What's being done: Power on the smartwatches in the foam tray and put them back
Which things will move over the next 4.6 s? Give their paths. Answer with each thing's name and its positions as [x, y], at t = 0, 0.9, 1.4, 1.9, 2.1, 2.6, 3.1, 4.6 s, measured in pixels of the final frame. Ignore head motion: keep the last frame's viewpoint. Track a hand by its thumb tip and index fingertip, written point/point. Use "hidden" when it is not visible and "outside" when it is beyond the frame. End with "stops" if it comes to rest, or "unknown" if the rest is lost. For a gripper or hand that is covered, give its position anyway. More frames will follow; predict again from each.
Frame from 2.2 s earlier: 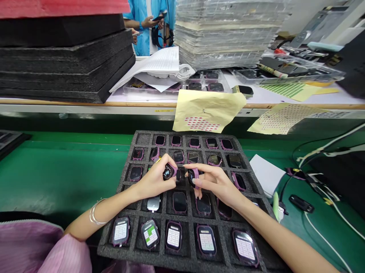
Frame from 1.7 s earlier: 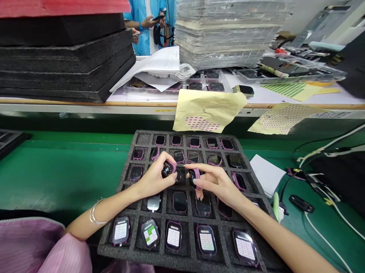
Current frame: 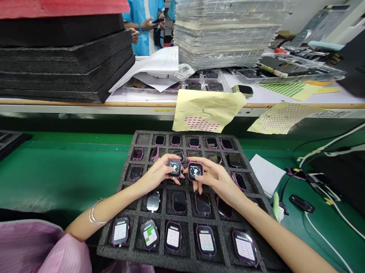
purple smartwatch: [174, 168] [175, 169] [174, 170] [172, 168] [166, 165] [167, 171] [171, 181] [171, 179]
purple smartwatch: [195, 171] [198, 173] [199, 173] [219, 179] [253, 223] [273, 262] stops
black smartwatch: [255, 205] [255, 205] [255, 205] [255, 205] [255, 205] [262, 221] [246, 195] [207, 188]
left hand: [176, 168]/[180, 159] [177, 171]/[182, 160] [181, 168]/[181, 161] [180, 174]/[178, 159] [178, 174]/[175, 156] [179, 180]/[175, 161] [177, 186]/[180, 173] [175, 184]/[178, 178]
right hand: [194, 174]/[188, 158] [195, 172]/[189, 157] [200, 167]/[190, 157] [217, 195]/[208, 163] [249, 236]/[237, 206] [260, 222]/[252, 209] [238, 187]/[240, 181] [210, 186]/[196, 168]

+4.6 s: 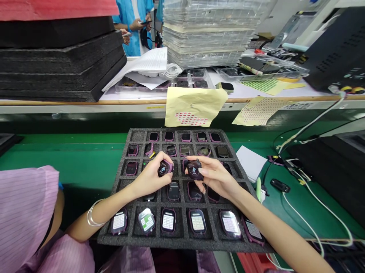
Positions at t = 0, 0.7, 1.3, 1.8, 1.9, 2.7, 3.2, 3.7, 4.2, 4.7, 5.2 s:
purple smartwatch: [165, 168] [162, 164] [160, 164] [165, 163] [168, 167] [173, 169] [165, 169] [166, 169] [163, 165] stops
left hand: [169, 173]/[171, 166] [167, 168]/[168, 163] [166, 167]/[166, 160] [172, 170]/[171, 158] [173, 172]/[175, 159] [174, 172]/[180, 160] [170, 174]/[172, 166] [170, 174]/[171, 168] [169, 170]/[169, 163] [166, 170]/[168, 163] [166, 168]/[167, 161]
right hand: [199, 170]/[187, 156] [200, 171]/[189, 159] [201, 170]/[192, 158] [197, 169]/[186, 156] [195, 171]/[185, 156] [197, 171]/[189, 154] [195, 179]/[187, 164] [195, 179]/[185, 164] [196, 178]/[186, 164] [198, 176]/[188, 162] [200, 175]/[191, 160]

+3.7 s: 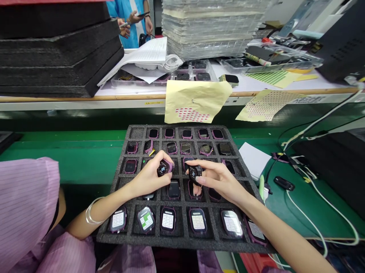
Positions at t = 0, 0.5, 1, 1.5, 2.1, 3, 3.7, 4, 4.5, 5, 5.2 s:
purple smartwatch: [165, 168] [163, 163] [161, 164] [161, 161] [160, 162] [173, 167] [166, 167] [165, 167] [164, 166] [163, 163] [162, 163]
black smartwatch: [195, 174] [196, 173] [198, 172] [199, 172] [198, 172] [200, 169] [196, 172] stops
left hand: [169, 173]/[171, 166] [168, 168]/[169, 162] [166, 168]/[167, 162] [166, 166]/[166, 159] [169, 166]/[167, 158] [172, 169]/[182, 157] [175, 171]/[173, 164] [172, 173]/[171, 167] [171, 171]/[170, 166] [171, 168]/[169, 161] [168, 168]/[168, 162]
right hand: [196, 178]/[185, 162] [197, 177]/[186, 162] [198, 176]/[188, 161] [200, 174]/[191, 158] [201, 175]/[190, 159] [199, 170]/[192, 154] [197, 176]/[187, 159] stops

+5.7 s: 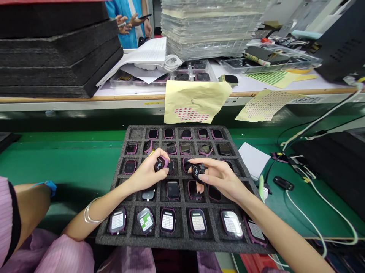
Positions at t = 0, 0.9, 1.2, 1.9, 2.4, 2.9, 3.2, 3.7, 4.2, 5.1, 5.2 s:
purple smartwatch: [161, 164] [171, 167] [172, 168] [164, 168] [165, 169] [163, 167] [163, 165] [162, 167] [162, 164] [170, 167] [171, 168]
left hand: [167, 168]/[167, 163] [174, 171]/[179, 159] [173, 173]/[181, 159] [171, 174]/[172, 166] [171, 174]/[172, 168] [168, 172]/[168, 166] [169, 170]/[168, 164] [167, 171]/[167, 166] [168, 168]/[167, 162] [172, 170]/[178, 158] [172, 170]/[179, 158]
right hand: [198, 176]/[189, 161] [195, 175]/[186, 160] [197, 173]/[187, 157] [195, 176]/[185, 161] [196, 177]/[185, 161] [197, 179]/[185, 163] [197, 180]/[186, 163] [197, 180]/[186, 165] [199, 180]/[188, 164] [196, 174]/[188, 156] [197, 172]/[189, 153]

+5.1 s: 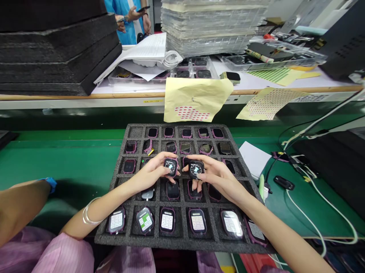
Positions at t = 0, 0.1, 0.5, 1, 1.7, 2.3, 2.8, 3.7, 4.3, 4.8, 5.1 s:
purple smartwatch: [170, 167] [170, 167] [171, 168] [163, 168] [164, 167] [163, 166] [161, 163] [159, 163] [167, 164] [171, 169] [169, 169]
left hand: [172, 170]/[178, 157] [171, 170]/[178, 157] [173, 169]/[179, 158] [171, 174]/[170, 167] [170, 172]/[170, 166] [168, 170]/[168, 164] [167, 169]/[166, 162] [166, 168]/[165, 161] [172, 169]/[175, 156] [172, 172]/[179, 160] [175, 174]/[178, 161]

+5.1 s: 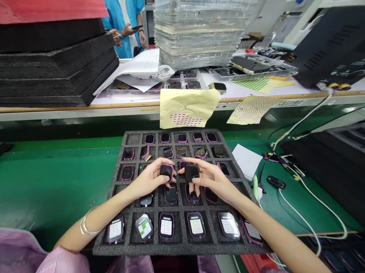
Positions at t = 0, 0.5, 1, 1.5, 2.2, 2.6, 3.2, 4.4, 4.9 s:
purple smartwatch: [166, 173] [162, 173] [162, 172] [161, 173] [159, 171] [158, 171] [163, 172] stops
left hand: [172, 178]/[174, 165] [168, 178]/[167, 171] [167, 177]/[167, 170] [165, 177]/[166, 171] [164, 175]/[164, 169] [163, 175]/[164, 169] [170, 179]/[171, 163] [169, 179]/[168, 170] [169, 178]/[169, 169]
right hand: [192, 178]/[183, 158] [190, 183]/[179, 165] [192, 180]/[182, 164] [192, 181]/[182, 165] [193, 181]/[183, 165] [192, 182]/[182, 166] [192, 178]/[181, 161] [192, 178]/[181, 164] [192, 180]/[181, 167]

